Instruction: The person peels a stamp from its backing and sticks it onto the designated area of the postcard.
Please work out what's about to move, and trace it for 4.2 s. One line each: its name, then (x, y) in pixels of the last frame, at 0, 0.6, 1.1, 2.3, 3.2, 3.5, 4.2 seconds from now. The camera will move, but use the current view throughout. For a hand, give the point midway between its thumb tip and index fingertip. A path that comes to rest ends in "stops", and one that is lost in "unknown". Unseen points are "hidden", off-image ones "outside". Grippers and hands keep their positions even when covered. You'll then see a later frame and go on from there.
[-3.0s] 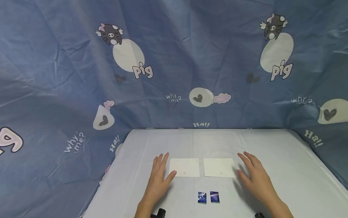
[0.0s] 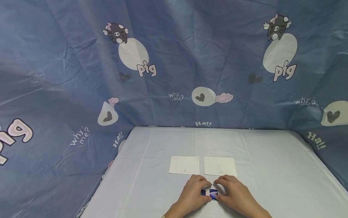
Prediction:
blue stamp with a light streak: (214, 194) (214, 194) (212, 195) (213, 191) (213, 187) stops
left hand: (208, 193) (209, 194) (208, 194) (208, 189) (207, 186) (208, 186) (206, 184)

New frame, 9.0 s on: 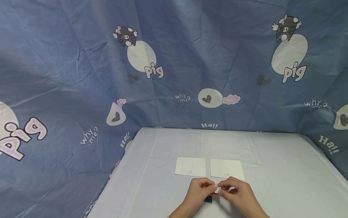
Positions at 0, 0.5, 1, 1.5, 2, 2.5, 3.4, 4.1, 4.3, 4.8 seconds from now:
right hand: (214, 188) (213, 188) (214, 187) (214, 187) (215, 187) (215, 188) (216, 188) (218, 186) (218, 186) (219, 184)

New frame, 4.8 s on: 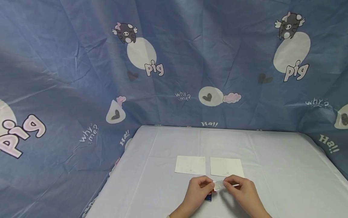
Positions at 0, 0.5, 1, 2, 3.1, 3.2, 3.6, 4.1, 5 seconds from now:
blue stamp with a light streak: (216, 186) (216, 185) (215, 184) (214, 182) (211, 180) (211, 180) (212, 180) (213, 181) (216, 185)
clear stamp backing film: (221, 185) (222, 184) (222, 183) (221, 182) (221, 182) (221, 182) (231, 195) hidden hidden
left hand: (212, 184) (211, 184) (211, 183) (209, 181) (205, 178) (206, 178) (206, 179) (208, 180) (211, 184)

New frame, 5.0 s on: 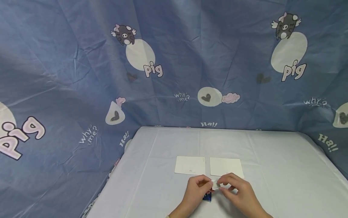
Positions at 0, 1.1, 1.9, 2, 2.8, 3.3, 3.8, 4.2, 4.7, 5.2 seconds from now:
blue stamp with a light streak: (215, 185) (216, 187) (219, 186) (219, 186) (220, 184) (220, 183) (220, 181) (220, 179) stops
left hand: (210, 184) (212, 185) (212, 185) (212, 184) (213, 182) (214, 181) (213, 178) (213, 176) (215, 173) (215, 173)
right hand: (215, 186) (213, 188) (216, 184) (216, 184) (217, 182) (218, 180) (219, 178) stops

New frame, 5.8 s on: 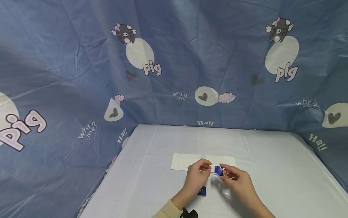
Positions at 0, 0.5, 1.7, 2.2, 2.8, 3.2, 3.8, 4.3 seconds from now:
blue stamp with a light streak: (219, 171) (222, 166) (228, 156) (230, 158) (233, 159) stops
left hand: (207, 167) (201, 161) (204, 161) (207, 163) (206, 163) unknown
right hand: (217, 171) (220, 167) (226, 156) (228, 157) (231, 157) (229, 158) stops

